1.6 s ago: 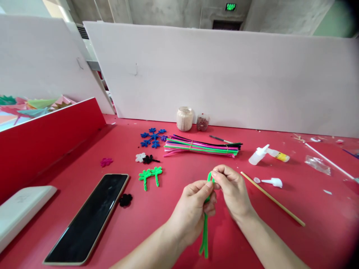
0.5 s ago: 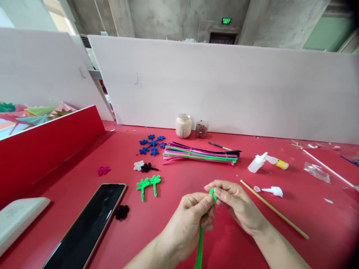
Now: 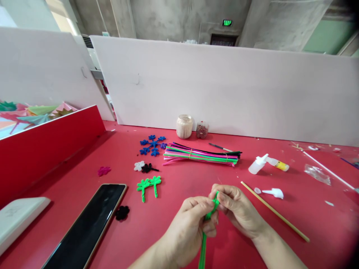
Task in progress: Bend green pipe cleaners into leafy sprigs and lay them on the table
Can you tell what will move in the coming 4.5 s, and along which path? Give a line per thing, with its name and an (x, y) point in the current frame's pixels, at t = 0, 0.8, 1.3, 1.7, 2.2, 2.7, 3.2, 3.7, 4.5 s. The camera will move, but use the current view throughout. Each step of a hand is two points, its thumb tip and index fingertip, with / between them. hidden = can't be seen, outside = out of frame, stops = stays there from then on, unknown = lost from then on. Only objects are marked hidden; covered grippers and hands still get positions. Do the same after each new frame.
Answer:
green pipe cleaner: (205, 232) (210, 229) (203, 231) (193, 231) (190, 240) (212, 211) (212, 215) stops
left hand: (213, 204)/(219, 213) (214, 198)/(225, 209) (217, 195)/(222, 207) (213, 203)/(219, 218) (216, 211)/(216, 227) (214, 210)/(213, 228) (211, 218)/(210, 235) (213, 219)/(213, 235) (214, 220)/(215, 235)
right hand: (216, 194)/(212, 202) (215, 194)/(212, 201) (214, 189)/(208, 194) (219, 203)/(209, 190) (219, 215)/(211, 217) (223, 213)/(210, 206) (222, 212)/(213, 214) (218, 216)/(216, 219) (232, 207)/(228, 209)

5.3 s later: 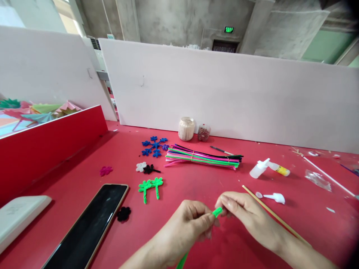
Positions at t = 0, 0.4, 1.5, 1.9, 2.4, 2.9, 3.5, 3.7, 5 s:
green pipe cleaner: (217, 213) (217, 218) (188, 250) (184, 237) (179, 224) (210, 249) (167, 245) (200, 225) (209, 234)
left hand: (218, 215)/(214, 233) (218, 216)/(217, 237) (217, 220)/(221, 240) (216, 234)/(213, 251) (225, 232)/(225, 246) (223, 233)/(223, 258) (218, 225)/(220, 242) (210, 196)/(216, 208) (213, 207)/(221, 226)
right hand: (221, 200)/(223, 217) (220, 211)/(230, 222) (229, 223)/(216, 219) (227, 235)/(236, 246) (235, 230)/(240, 239) (237, 235)/(234, 244) (226, 220)/(231, 228) (221, 188)/(214, 195) (208, 200)/(215, 212)

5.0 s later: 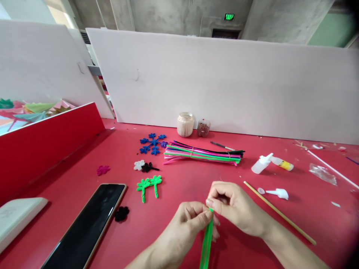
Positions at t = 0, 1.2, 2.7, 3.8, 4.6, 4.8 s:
green pipe cleaner: (208, 235) (199, 231) (201, 205) (201, 207) (202, 202) (203, 201)
left hand: (212, 207)/(221, 227) (210, 205)/(211, 213) (202, 196)/(204, 206) (203, 195)/(201, 209) stops
right hand: (207, 199)/(215, 212) (208, 195)/(211, 205) (205, 205)/(210, 221) (203, 209)/(203, 223) (207, 200)/(210, 212) (207, 198)/(208, 210)

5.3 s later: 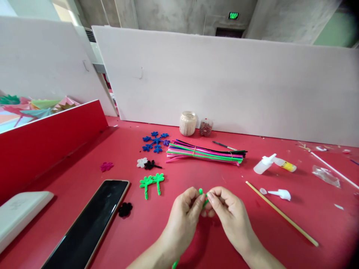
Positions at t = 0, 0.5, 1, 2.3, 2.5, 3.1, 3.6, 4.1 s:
left hand: (207, 194)/(203, 206) (209, 198)/(203, 212) (208, 197)/(203, 212) (210, 202)/(203, 215) (210, 204)/(206, 218) (211, 201)/(207, 215) stops
right hand: (210, 195)/(207, 203) (211, 195)/(218, 210) (217, 190)/(215, 202) (213, 200)/(216, 211) (213, 199)/(213, 206) (216, 194)/(215, 204) (214, 201)/(219, 210) (218, 208)/(214, 204)

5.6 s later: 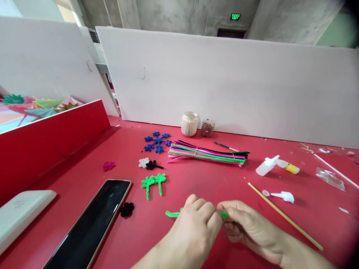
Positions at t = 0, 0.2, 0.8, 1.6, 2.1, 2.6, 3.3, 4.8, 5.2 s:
green pipe cleaner: (223, 215) (216, 206) (217, 206) (208, 198) (199, 222) (201, 224) (198, 219) (202, 204) (201, 211)
left hand: (211, 224)/(217, 237) (211, 207)/(211, 222) (215, 210)/(212, 226) (213, 201)/(209, 213) (211, 202)/(210, 214) (214, 204)/(212, 218) (205, 194)/(208, 203) (199, 190)/(202, 193) (197, 187)/(201, 193)
right hand: (219, 209)/(226, 222) (222, 212)/(219, 209) (222, 211)/(226, 223) (214, 194)/(217, 204) (211, 195)/(216, 205) (213, 193)/(219, 207) (206, 185)/(206, 194) (197, 206)/(196, 211) (204, 205)/(198, 205)

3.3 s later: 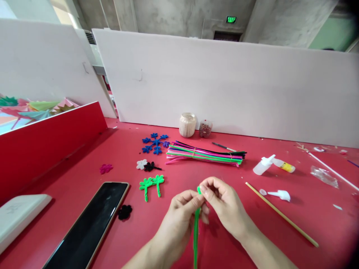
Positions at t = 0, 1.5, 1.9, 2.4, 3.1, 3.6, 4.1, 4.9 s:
green pipe cleaner: (197, 220) (201, 205) (200, 212) (199, 203) (198, 200) (200, 204) (201, 197) (201, 199)
left hand: (204, 195)/(207, 204) (198, 191)/(200, 194) (195, 188)/(200, 194) (196, 189)/(200, 195) (200, 189)/(202, 198) (203, 193)/(210, 200) (202, 192)/(204, 202) (201, 191)/(203, 205)
right hand: (204, 186)/(205, 194) (196, 207)/(195, 212) (203, 206)/(197, 206) (202, 207)/(212, 222) (206, 207)/(211, 218) (203, 206)/(203, 212) (207, 203)/(210, 210) (206, 202)/(209, 212)

